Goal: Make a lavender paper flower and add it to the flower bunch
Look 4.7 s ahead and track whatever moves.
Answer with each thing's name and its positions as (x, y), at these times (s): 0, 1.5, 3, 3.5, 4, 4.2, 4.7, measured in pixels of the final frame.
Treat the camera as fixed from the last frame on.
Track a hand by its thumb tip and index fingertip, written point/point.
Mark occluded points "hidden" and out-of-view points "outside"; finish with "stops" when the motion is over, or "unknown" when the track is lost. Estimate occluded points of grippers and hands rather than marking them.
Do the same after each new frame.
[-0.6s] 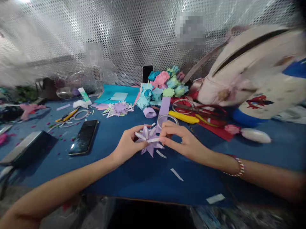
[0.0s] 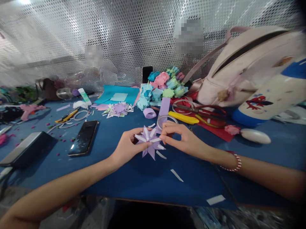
lavender paper flower: (150, 141) (141, 136) (141, 134) (139, 134) (139, 136) (142, 138) (141, 139)
thin white tape roll: (168, 122) (165, 123) (152, 130) (157, 125) (159, 126) (158, 125) (160, 123)
left hand: (153, 144)/(153, 131) (142, 131)/(144, 126) (149, 133)/(153, 120) (146, 130)/(153, 128) (146, 132)/(152, 134) (149, 137)/(153, 136) (149, 140)/(156, 134)
right hand: (159, 135)/(169, 145) (164, 132)/(164, 127) (154, 138)/(152, 128) (156, 136)/(156, 129) (155, 138)/(154, 137) (156, 135)/(154, 129) (158, 133)/(158, 130)

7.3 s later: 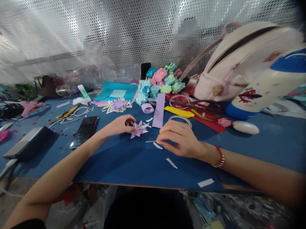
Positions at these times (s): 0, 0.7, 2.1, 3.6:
lavender paper flower: (138, 130) (141, 123) (146, 129) (144, 130)
short white tape strip: (151, 142) (155, 123) (152, 129) hidden
left hand: (137, 129)/(135, 123) (145, 125)/(141, 123) (152, 130)/(148, 129) (149, 131)/(145, 132)
right hand: (158, 141)/(157, 143) (160, 120)/(162, 124) (155, 127)/(159, 130) (154, 128)/(156, 131)

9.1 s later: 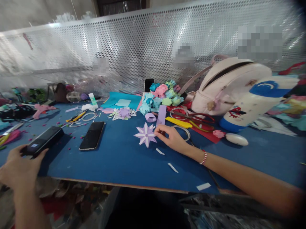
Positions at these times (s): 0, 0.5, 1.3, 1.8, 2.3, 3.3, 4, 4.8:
lavender paper flower: (146, 135) (145, 132) (153, 138) stops
thin white tape roll: (181, 132) (181, 132) (179, 132) (173, 121) (169, 122) (171, 121) (172, 122) (173, 122)
right hand: (155, 133)/(158, 137) (155, 131)/(156, 135) (178, 138)/(181, 136) (174, 126)/(177, 127) (169, 129)/(171, 129) (170, 130)/(170, 131) (170, 130)/(171, 137) (169, 131)/(168, 136)

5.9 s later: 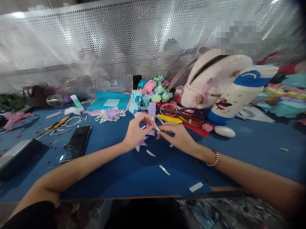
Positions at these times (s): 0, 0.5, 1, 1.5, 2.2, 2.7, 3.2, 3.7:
lavender paper flower: (141, 144) (141, 144) (141, 144) (141, 144) (141, 144) (141, 144) (135, 137) (137, 136)
thin white tape roll: (159, 123) (161, 120) (158, 123) (171, 109) (166, 120) stops
short white tape strip: hidden hidden hidden (170, 136) (158, 128) (154, 137) (142, 136) hidden
left hand: (156, 125)/(153, 125) (156, 124)/(158, 123) (158, 131)/(154, 136) (164, 133)/(163, 143) (155, 126)/(155, 135) (139, 115)/(133, 125) (137, 139)/(136, 127) (141, 139)/(139, 136)
right hand: (157, 132)/(158, 138) (161, 122)/(164, 133) (157, 129)/(162, 138) (174, 112)/(171, 117) (160, 128)/(163, 130) (158, 134)/(159, 135) (145, 137)/(140, 119) (144, 131)/(144, 121)

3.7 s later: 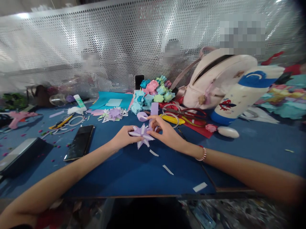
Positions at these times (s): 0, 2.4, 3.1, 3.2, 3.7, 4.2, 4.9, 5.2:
lavender paper flower: (142, 135) (135, 129) (129, 125) stops
left hand: (144, 139)/(142, 136) (142, 124)/(137, 123) (133, 115)/(130, 120) (131, 116)/(129, 120) (130, 117)/(129, 120) (129, 114)/(128, 119) (130, 117)/(129, 120) (130, 117)/(129, 120)
right hand: (147, 131)/(147, 121) (71, 143)/(62, 134) (71, 137)/(86, 115) (72, 145)/(87, 115) (70, 153)/(83, 121) (71, 154)/(82, 121) (75, 119)/(83, 118) (82, 120)/(83, 119)

